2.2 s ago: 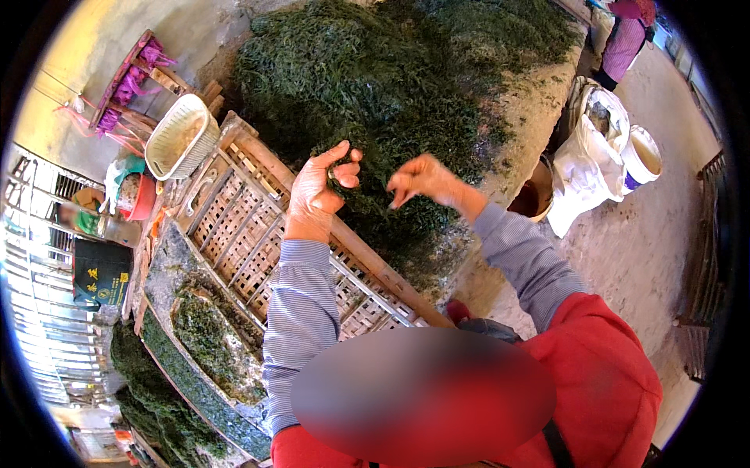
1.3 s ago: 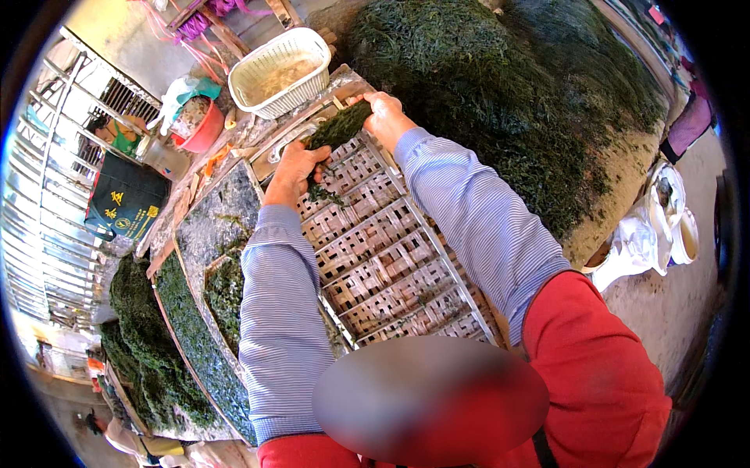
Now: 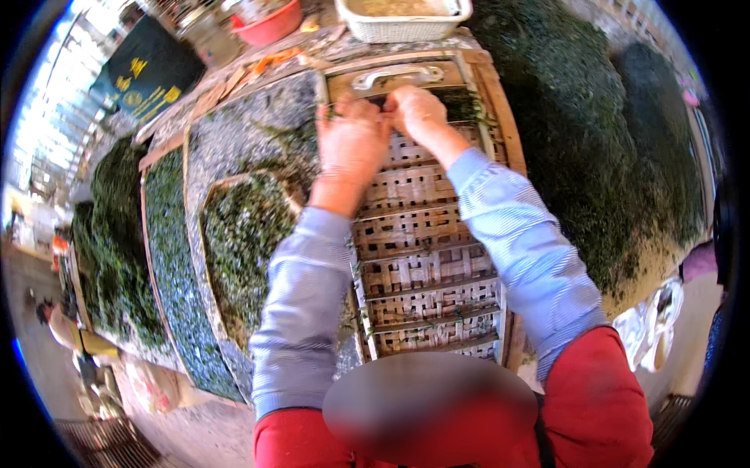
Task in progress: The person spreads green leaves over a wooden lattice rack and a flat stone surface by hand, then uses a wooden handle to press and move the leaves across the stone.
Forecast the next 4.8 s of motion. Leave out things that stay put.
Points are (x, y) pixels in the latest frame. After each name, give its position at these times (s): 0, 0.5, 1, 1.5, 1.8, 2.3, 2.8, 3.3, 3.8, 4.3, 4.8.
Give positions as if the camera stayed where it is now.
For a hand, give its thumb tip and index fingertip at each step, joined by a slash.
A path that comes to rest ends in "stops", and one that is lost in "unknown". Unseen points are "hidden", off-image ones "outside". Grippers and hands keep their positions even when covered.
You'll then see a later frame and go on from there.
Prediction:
bunch of green leaves: (404, 111) (393, 120) (417, 111) (412, 110) (430, 108) (382, 117) (390, 117) (394, 113) (405, 110) (417, 107) (391, 110)
left hand: (371, 121)/(365, 109) (392, 126)/(375, 115) (384, 137)/(371, 116) (385, 133)/(376, 112) (402, 131)/(408, 101) (444, 129)/(447, 107) (241, 200)/(234, 187) (326, 108)/(326, 89) (306, 141)/(308, 122) (343, 99)/(341, 93) (364, 128)/(359, 123)
right hand: (379, 121)/(393, 113) (280, 245)/(235, 233) (330, 138)/(325, 130) (456, 124)/(446, 112) (490, 122)/(482, 95) (440, 81)/(436, 74) (420, 126)/(429, 106) (414, 132)/(423, 107) (359, 159)/(344, 136) (359, 156)/(350, 141) (396, 130)/(385, 124)

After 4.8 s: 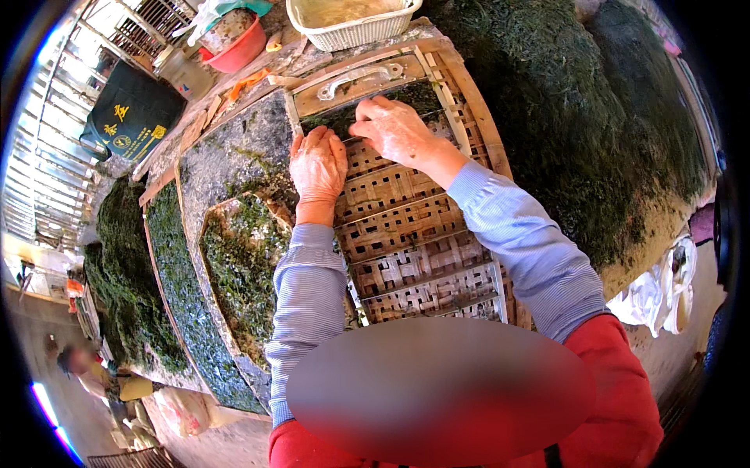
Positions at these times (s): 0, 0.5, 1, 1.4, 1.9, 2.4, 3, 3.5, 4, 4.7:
wooden press block with metal handle: (359, 81) (359, 81) (359, 81) (359, 81) (359, 81) (346, 87) (341, 121) (373, 109) stops
bunch of green leaves: (352, 115) (364, 81) stops
bunch of green leaves: hidden hidden hidden hidden hidden hidden hidden hidden (566, 207) (617, 191)
left hand: (336, 135)/(331, 131) (360, 142)/(348, 126) (356, 141)/(347, 123) (349, 144)/(344, 125) (352, 147)/(353, 122) (325, 151)/(303, 115) (312, 156)/(315, 128) (298, 154)/(298, 129) (305, 147)/(304, 124) (617, 189)/(631, 205)
right hand: (368, 132)/(355, 128) (264, 216)/(248, 199) (267, 228)/(268, 228) (408, 104)/(400, 99) (413, 109)/(419, 113) (346, 79)/(362, 78) (344, 123)/(350, 119) (523, 162)/(552, 125) (569, 218)/(577, 195) (623, 175)/(616, 151)

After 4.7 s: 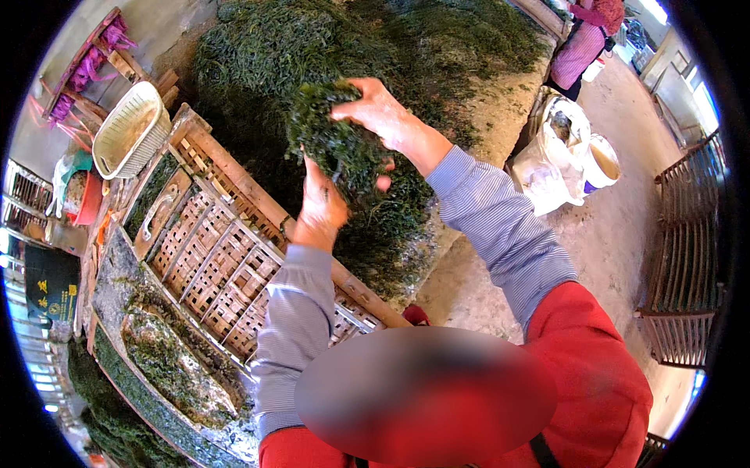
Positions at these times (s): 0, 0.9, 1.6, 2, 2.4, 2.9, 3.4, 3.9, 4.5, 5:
bunch of green leaves: (336, 138) (266, 151) (348, 157) (303, 126) (330, 190) (251, 177) (191, 218) (173, 248) (172, 242) (179, 237)
left hand: (322, 140)/(362, 136) (238, 121)/(240, 133) (344, 158)/(354, 155) (283, 100)/(285, 110) (311, 144)/(321, 157) (253, 190)/(252, 192) (175, 236)/(175, 243) (162, 262)/(162, 259) (182, 254)/(170, 250) (186, 246)/(173, 242)
right hand: (331, 121)/(327, 104) (341, 176)/(331, 161) (350, 139)/(341, 118) (389, 201)/(385, 173) (351, 197)/(331, 215) (251, 143)/(252, 152) (225, 132)/(224, 134) (174, 239)/(183, 234) (183, 236)/(182, 229) (167, 363)/(151, 365)

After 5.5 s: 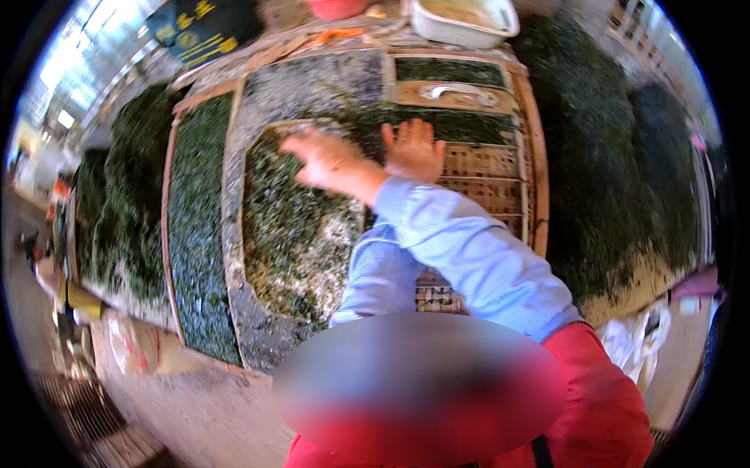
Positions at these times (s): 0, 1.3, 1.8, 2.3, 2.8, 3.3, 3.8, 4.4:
bunch of green leaves: (451, 126) (453, 124) (477, 126) (438, 125) (441, 126) (445, 126) (450, 123) (459, 129)
left hand: (437, 143)/(423, 128) (426, 142)/(415, 126) (463, 146)/(470, 131) (477, 147)/(486, 130) (281, 224)/(261, 205) (298, 190)/(293, 177) (385, 121)/(381, 97) (365, 134)/(369, 119)
right hand: (301, 182)/(287, 156) (489, 138)/(479, 128) (516, 140)/(506, 130) (499, 151)/(500, 141) (497, 143)/(491, 141) (473, 144)/(475, 127) (468, 150)/(465, 129) (400, 156)/(399, 140)

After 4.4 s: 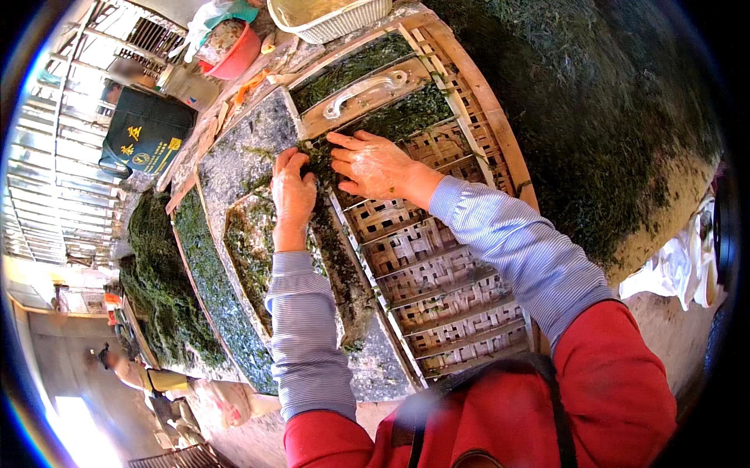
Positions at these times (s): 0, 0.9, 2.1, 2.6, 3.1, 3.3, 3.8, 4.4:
left hand: (308, 173)/(304, 157) (318, 162)/(310, 148) (297, 231)/(279, 198) (303, 138)/(306, 119) (348, 167)/(349, 146) (356, 162)/(351, 145) (366, 158)/(359, 129) (361, 169)/(365, 133)
right hand: (343, 183)/(339, 164) (353, 173)/(347, 159) (338, 166)/(329, 164) (351, 129)/(347, 122) (437, 126)/(435, 107) (419, 129)/(430, 112) (295, 262)/(290, 255) (427, 116)/(415, 108)

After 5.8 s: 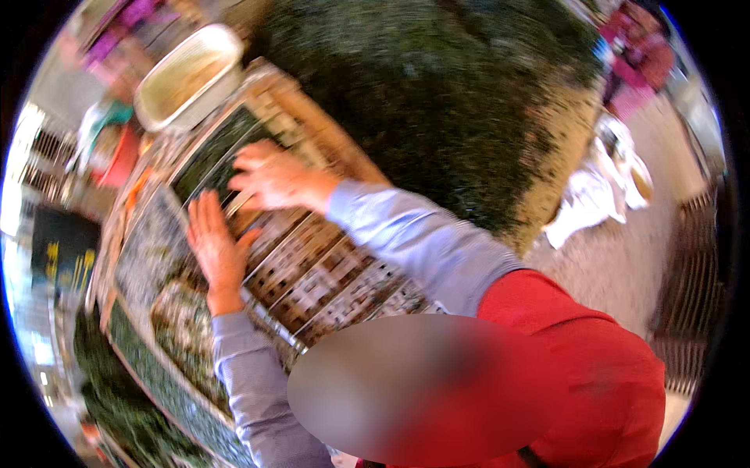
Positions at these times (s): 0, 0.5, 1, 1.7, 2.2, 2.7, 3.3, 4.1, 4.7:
wooden press block with metal handle: (248, 206) (276, 185) stops
bunch of green leaves: hidden hidden (433, 169) (443, 114) (402, 71) (386, 126) (446, 113) (398, 46) (456, 53)
left hand: (254, 230)/(215, 193) (251, 224)/(215, 198) (250, 220)/(213, 194) (421, 112)/(448, 117) (377, 36)/(391, 56) (346, 92)/(372, 95) (439, 114)/(455, 113) (357, 31)/(389, 44) (381, 18)/(394, 20)
right hand: (249, 206)/(239, 186) (432, 149)/(454, 108) (437, 193)/(431, 175) (436, 103)/(429, 87) (415, 193)/(410, 145) (437, 154)/(434, 130) (454, 94)/(437, 68) (457, 142)/(451, 125) (485, 41)/(466, 23)

